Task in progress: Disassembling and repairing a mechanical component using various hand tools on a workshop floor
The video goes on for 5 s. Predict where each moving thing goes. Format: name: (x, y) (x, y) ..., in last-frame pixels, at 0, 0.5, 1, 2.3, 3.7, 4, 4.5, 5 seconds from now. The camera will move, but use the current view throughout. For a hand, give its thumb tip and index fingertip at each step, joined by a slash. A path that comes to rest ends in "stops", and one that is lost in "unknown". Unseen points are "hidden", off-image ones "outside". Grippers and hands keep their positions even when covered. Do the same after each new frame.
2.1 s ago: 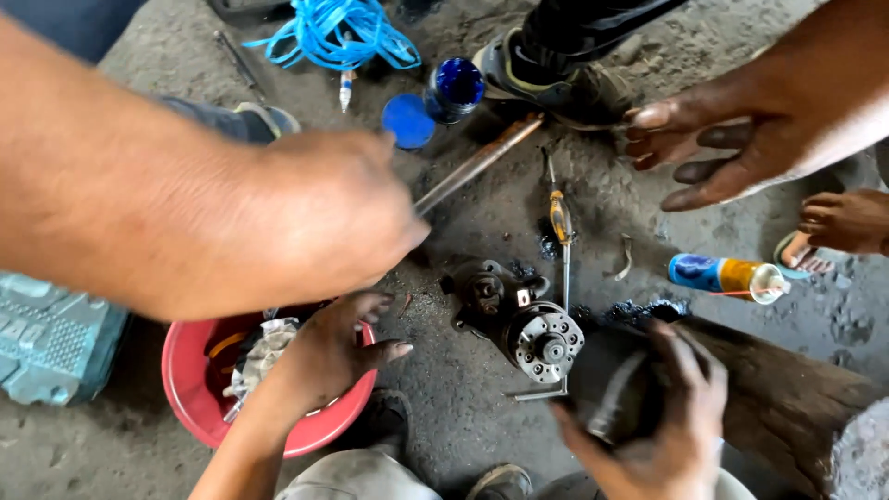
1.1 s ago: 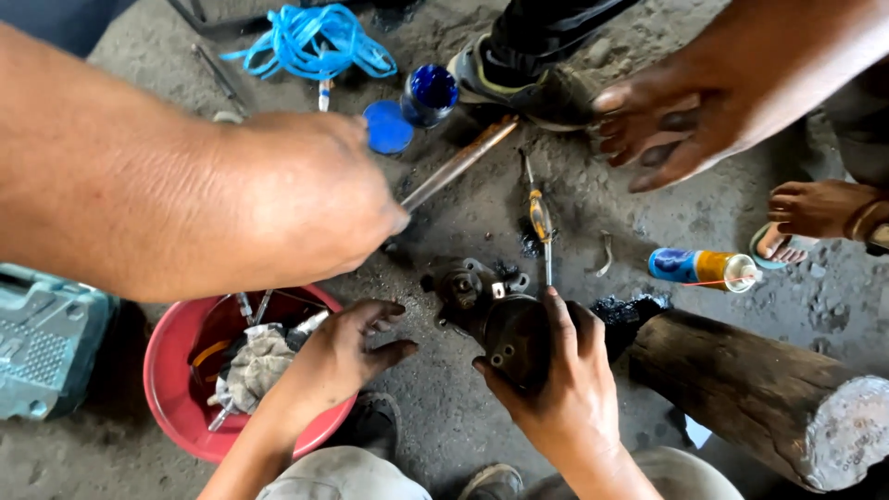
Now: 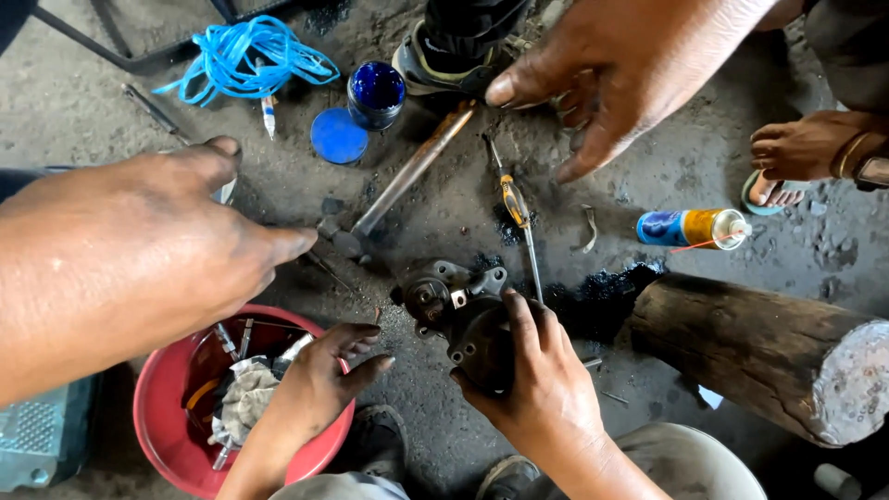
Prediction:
left hand: (386, 366)/(375, 335) (400, 378)/(395, 345) (452, 365)/(441, 350) (428, 362)/(436, 339) (431, 386)/(426, 365) (440, 384)/(434, 370) (444, 386)/(431, 383) (443, 377)/(397, 390)
right hand: (462, 384)/(514, 293) (460, 389)/(509, 293) (466, 387)/(501, 291) (477, 401)/(515, 296) (515, 377)/(534, 356) (516, 371)/(509, 355) (532, 346)/(519, 362) (527, 347)/(517, 359)

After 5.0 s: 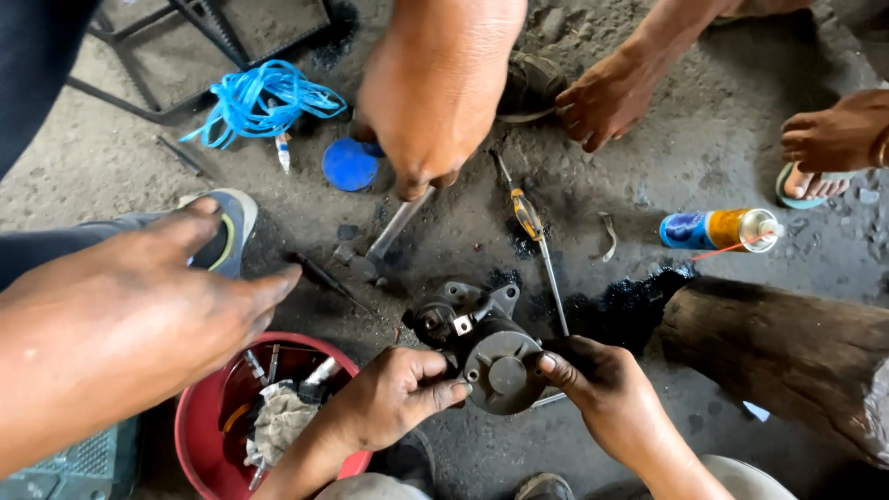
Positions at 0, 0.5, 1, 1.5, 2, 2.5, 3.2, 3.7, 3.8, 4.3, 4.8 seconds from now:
round metal motor end cap: (504, 372) (524, 376) stops
left hand: (460, 393)/(415, 408) (283, 353)/(294, 363) (323, 405)/(322, 391) (360, 389)/(360, 387) (357, 375)/(349, 365) (313, 334)/(314, 325) (313, 338)/(322, 325) (289, 371)/(285, 357) (247, 446)/(242, 430) outside outside
right hand: (543, 359)/(535, 370) (521, 392)/(515, 326) outside/(598, 476) outside outside outside outside outside outside outside outside

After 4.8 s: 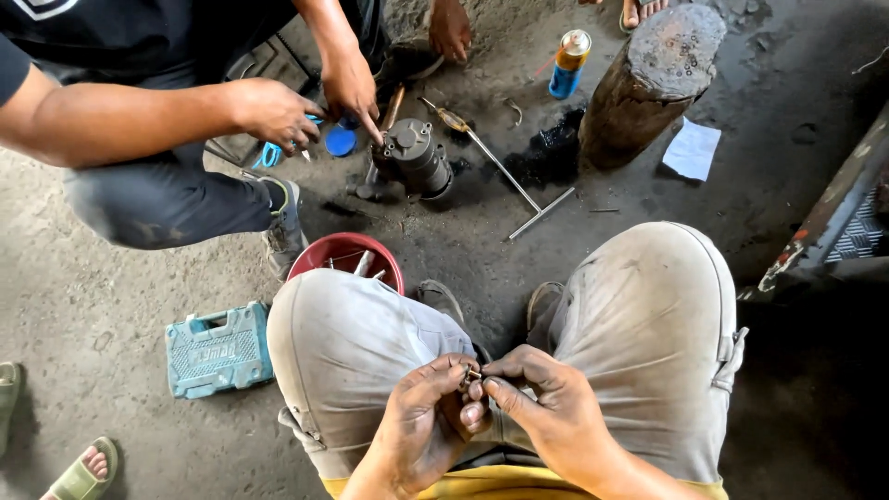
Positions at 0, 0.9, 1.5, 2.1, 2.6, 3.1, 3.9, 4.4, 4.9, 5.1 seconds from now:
small screws: (471, 374) (488, 375) (452, 339) hidden hidden hidden hidden hidden hidden hidden
left hand: (457, 366)/(471, 368) (469, 377)/(487, 368) (447, 342)/(458, 342) (257, 95)/(257, 100) (241, 92)/(235, 91) (235, 96)/(231, 98) (241, 98)/(238, 104) (239, 97)/(239, 106) (267, 108)/(259, 115) (258, 101)/(256, 119)
right hand: (492, 390)/(481, 381) (505, 376)/(494, 384) (464, 365)/(454, 340) (414, 129)/(417, 119) (406, 123)/(402, 112) (413, 121)/(413, 115) (414, 119)/(414, 114) (416, 124)/(421, 116) (332, 121)/(315, 104) (305, 118)/(287, 105)

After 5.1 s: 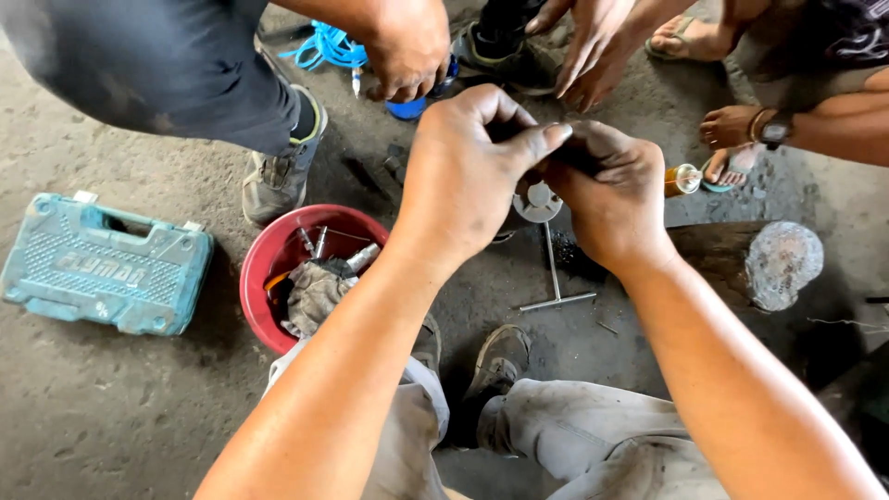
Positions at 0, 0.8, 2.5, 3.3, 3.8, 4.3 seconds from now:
round metal motor end cap: (538, 200) hidden (561, 198) (562, 193) (562, 189) (577, 187)
left hand: (552, 137)/(529, 154) (535, 140)/(510, 117) unknown
right hand: (545, 168)/(541, 141) (535, 197)/(534, 182) (546, 195)/(565, 193) (545, 213)/(553, 203) (527, 196)/(544, 195) (560, 185)/(570, 188)

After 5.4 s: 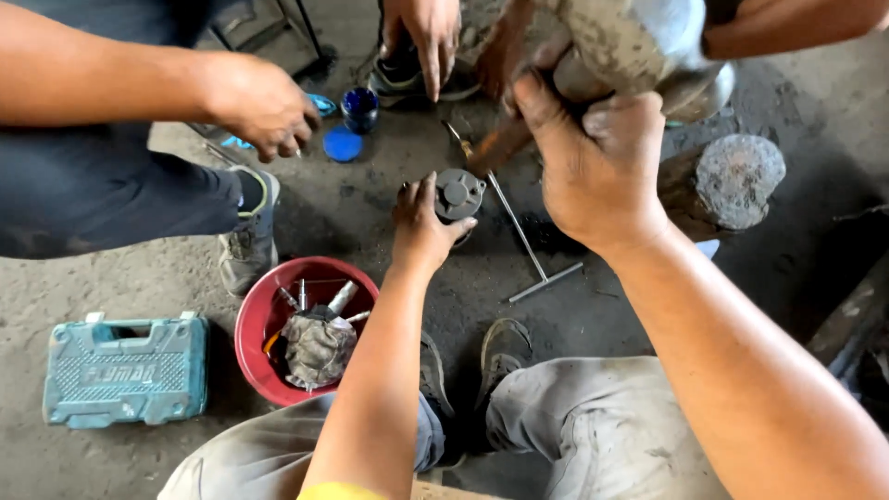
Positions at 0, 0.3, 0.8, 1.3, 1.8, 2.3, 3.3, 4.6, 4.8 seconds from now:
ball-peen hammer with wooden handle: (572, 86) (507, 97) (511, 94) (576, 99) (595, 103) (629, 108) (637, 115) (148, 443) (211, 461)
left hand: (470, 224)/(433, 176) (468, 224)/(436, 175) (469, 221)/(430, 171) (433, 196)/(429, 196) (464, 191)/(451, 190) (464, 194)/(467, 187) (457, 199)/(465, 189) (244, 371)/(214, 356) (272, 420)/(260, 420)
right hand: (517, 85)/(526, 77) (467, 97)/(470, 105) (477, 94)/(478, 115) (533, 97)/(533, 94) (554, 106)/(562, 94) (577, 117)/(579, 106) (576, 134)/(580, 124) (359, 339)/(371, 297) (500, 334)/(509, 284)

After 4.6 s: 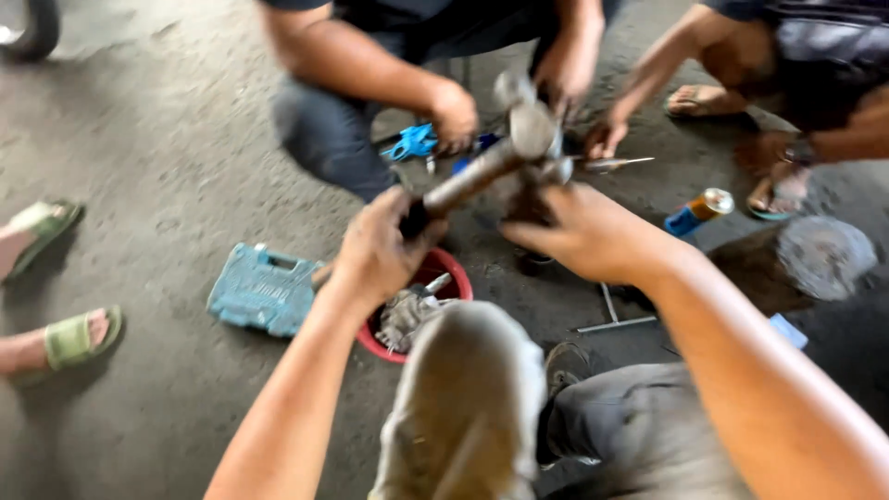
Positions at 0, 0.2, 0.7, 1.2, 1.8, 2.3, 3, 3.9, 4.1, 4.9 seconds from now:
ball-peen hammer with wooden handle: (458, 187) (358, 309) (328, 383) (351, 418) (355, 406) (351, 405) (349, 367) stops
dirty grey rag: (404, 318) (404, 318) (404, 318) (404, 318) (404, 318) (404, 318) (404, 318) (356, 292) (344, 285) (344, 285)
left hand: (435, 232)/(422, 216) (380, 324)/(367, 326) (343, 405)/(330, 419) (364, 441)/(351, 440) (370, 423)/(368, 415) (376, 422)/(371, 414) (390, 364)/(384, 361) (332, 296)/(330, 292) (388, 288)/(388, 287) (411, 312)/(410, 315)
right hand: (521, 225)/(527, 211) (586, 298)/(598, 271) (558, 244)/(560, 234) (529, 205)/(534, 199) (535, 206)/(540, 200) (532, 211)/(535, 203) (538, 212)/(550, 208) (504, 345)/(507, 340) (503, 354)/(505, 348) (509, 366)/(517, 362)

